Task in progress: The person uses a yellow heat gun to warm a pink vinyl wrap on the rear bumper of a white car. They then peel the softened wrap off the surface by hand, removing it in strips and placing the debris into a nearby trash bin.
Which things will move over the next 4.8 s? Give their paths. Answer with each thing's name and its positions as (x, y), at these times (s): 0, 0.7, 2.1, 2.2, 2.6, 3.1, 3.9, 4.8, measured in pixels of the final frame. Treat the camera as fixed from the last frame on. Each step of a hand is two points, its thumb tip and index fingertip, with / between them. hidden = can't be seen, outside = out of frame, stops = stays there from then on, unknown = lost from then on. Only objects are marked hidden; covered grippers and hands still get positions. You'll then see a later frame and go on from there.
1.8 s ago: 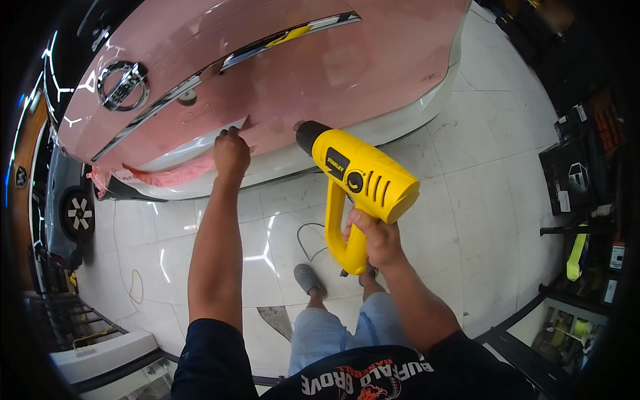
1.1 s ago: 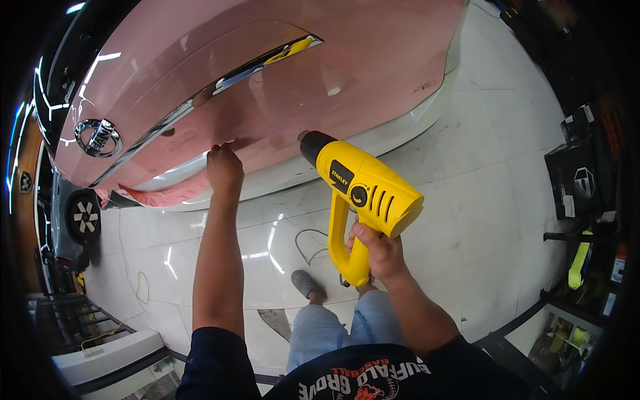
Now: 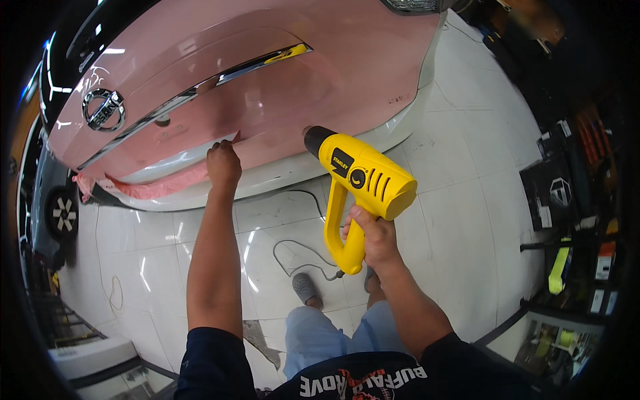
yellow heat gun: (360, 177) (383, 160) (401, 169) (395, 172) (399, 157) (407, 165) (416, 156) (425, 143)
pink vinyl wrap strip: (175, 183) (184, 174) (203, 170) (201, 170) (208, 168) (209, 165) (213, 164) (224, 160)
left hand: (228, 147)/(230, 146) (235, 144)/(239, 134) (260, 163)/(261, 158) (260, 167)/(258, 159) (267, 141)/(261, 132) (269, 158)/(268, 153) (274, 150)/(271, 142) (284, 129)/(277, 121)
right hand: (354, 209)/(355, 203) (384, 195)/(381, 190) (407, 198)/(403, 193) (402, 203)/(399, 199) (406, 189)/(403, 182) (412, 199)/(409, 190) (422, 187)/(420, 180) (432, 174)/(427, 168)

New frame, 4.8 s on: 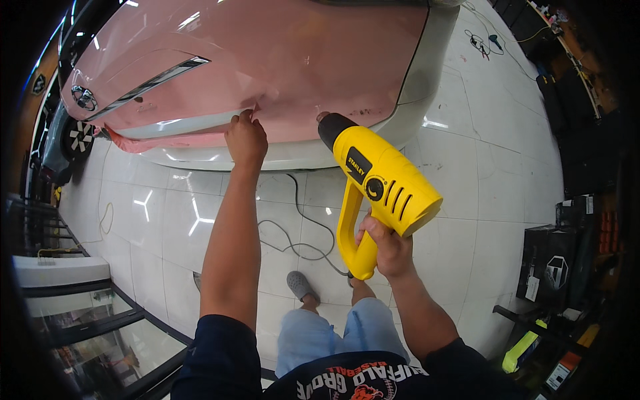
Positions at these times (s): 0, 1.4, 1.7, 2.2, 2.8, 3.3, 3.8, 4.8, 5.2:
yellow heat gun: (378, 183) (420, 179) (423, 178) (425, 171) (428, 167) (434, 164) (442, 160) (458, 167) (462, 155)
pink vinyl wrap strip: (188, 141) (199, 136) (197, 136) (191, 139) (184, 139) (198, 137) (194, 137) (210, 141) (209, 132)
left hand: (252, 121)/(250, 112) (270, 135)/(265, 122) (287, 114)/(273, 104) (256, 99)/(256, 103) (258, 107)/(254, 106) (271, 106)/(272, 102) (288, 114)/(281, 117) (304, 126)/(289, 128) (269, 96)/(275, 96)
right hand: (369, 223)/(370, 212) (406, 213)/(407, 203) (409, 213)/(411, 203) (419, 210)/(420, 199) (423, 205)/(424, 193) (429, 203)/(428, 193) (441, 195)/(438, 185) (455, 204)/(451, 194) (467, 192)/(464, 178)

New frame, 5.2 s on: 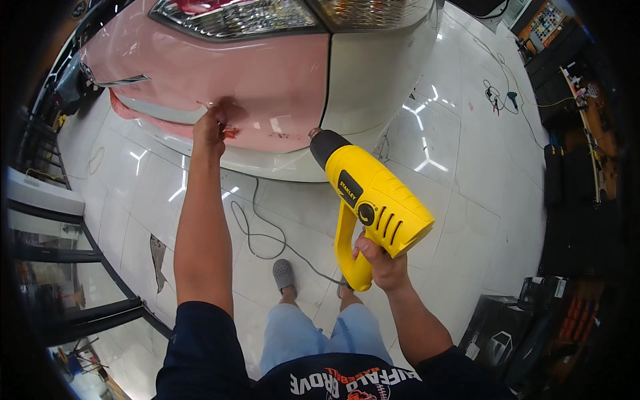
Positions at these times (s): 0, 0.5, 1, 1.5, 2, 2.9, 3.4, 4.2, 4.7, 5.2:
yellow heat gun: (370, 203) (373, 208) (377, 207) (376, 216) (388, 227) (370, 211) (384, 214) (377, 229) (337, 248) (260, 256)
pink vinyl wrap strip: (165, 125) (165, 124) (170, 129) (174, 127) (179, 127) (183, 129) (175, 128) (185, 130) (185, 129) (215, 140)
left hand: (220, 104)/(228, 104) (219, 102)/(226, 101) (226, 129)/(224, 123) (233, 123)/(233, 119) (244, 117)/(241, 117) (252, 122)/(250, 126) (260, 142)/(257, 139) (246, 149)/(242, 143) (256, 154)/(247, 138) (243, 252)/(241, 236)
right hand: (361, 243)/(365, 228) (364, 249)/(369, 236) (369, 245)/(374, 234) (368, 253)/(373, 241) (371, 266)/(377, 252) (360, 245)/(365, 237) (377, 249)/(380, 236) (367, 266)/(374, 251) (344, 279)/(340, 264) (270, 268)/(270, 259)

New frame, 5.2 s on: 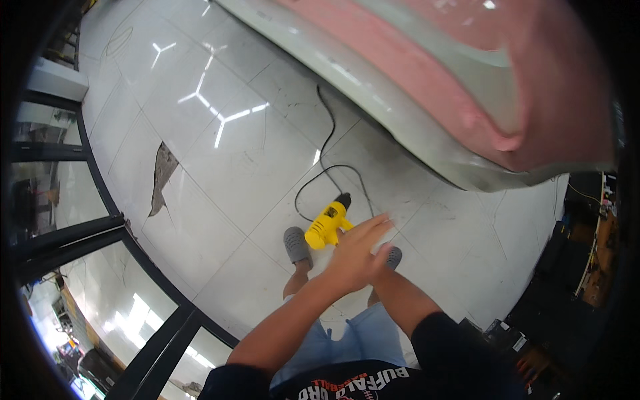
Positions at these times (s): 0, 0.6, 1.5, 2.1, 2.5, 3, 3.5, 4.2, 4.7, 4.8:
yellow heat gun: (328, 223) (287, 180) (298, 183) stops
pink vinyl wrap strip: (415, 68) (415, 68) (399, 48) (414, 65) (419, 67) (419, 65) (419, 67) (431, 87) (439, 88) (442, 98)
left hand: (383, 247)/(385, 224) (249, 304)/(249, 301) (497, 143)/(494, 126) (490, 158)/(490, 147) (497, 178)/(498, 165) (503, 154)/(504, 142) (505, 157)/(508, 135) (507, 172)/(508, 165) (509, 164)/(508, 158) (518, 176)/(515, 173)
right hand: (340, 244)/(339, 231) (295, 204)/(295, 202) (507, 140)/(511, 135) (507, 157)/(511, 153) (512, 175)/(513, 166) (520, 157)/(519, 149) (529, 169)/(522, 156) (519, 166)/(515, 161) (520, 162)/(520, 155) (529, 168)/(529, 158)

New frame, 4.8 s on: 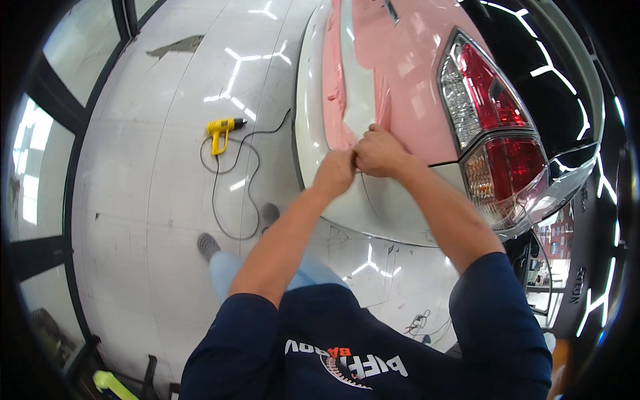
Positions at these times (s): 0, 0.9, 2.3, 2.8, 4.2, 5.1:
pink vinyl wrap strip: (334, 95) (338, 104) (342, 91) (361, 75) (339, 76) (341, 75)
left hand: (353, 172)/(353, 172) (361, 169)/(367, 161) (356, 178)/(361, 164) (328, 166)/(325, 163) (295, 109)/(289, 110) (292, 78)/(280, 85)
right hand: (363, 162)/(370, 162) (390, 125)/(390, 117) (358, 170)/(361, 153) (378, 147)/(382, 143) (272, 111)/(270, 117) (258, 48)/(252, 54)

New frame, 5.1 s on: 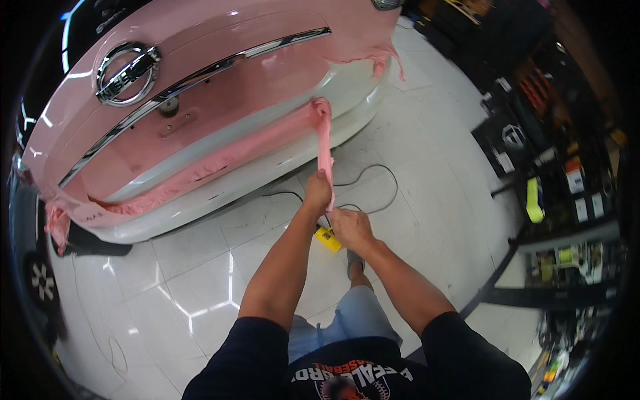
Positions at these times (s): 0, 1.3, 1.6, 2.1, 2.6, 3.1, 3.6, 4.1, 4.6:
pink vinyl wrap strip: (305, 120) (187, 269) (192, 250) (151, 261) (144, 269) (150, 278) (102, 299) (110, 277) (138, 264)
left hand: (322, 171)/(329, 181) (164, 344)/(168, 347) (160, 246)/(164, 234) (156, 263)/(159, 263) (143, 291)/(142, 280) (130, 309)/(132, 295) (94, 344)/(94, 334) (95, 340)/(100, 336) (134, 220)/(145, 229)
right hand: (331, 218)/(336, 221) (192, 302)/(196, 285) (180, 312)/(185, 294) (150, 341)/(150, 326) (150, 309)/(173, 299) (175, 210)/(187, 202) (117, 282)/(122, 274) (121, 221)/(138, 217) (135, 229)/(143, 227)

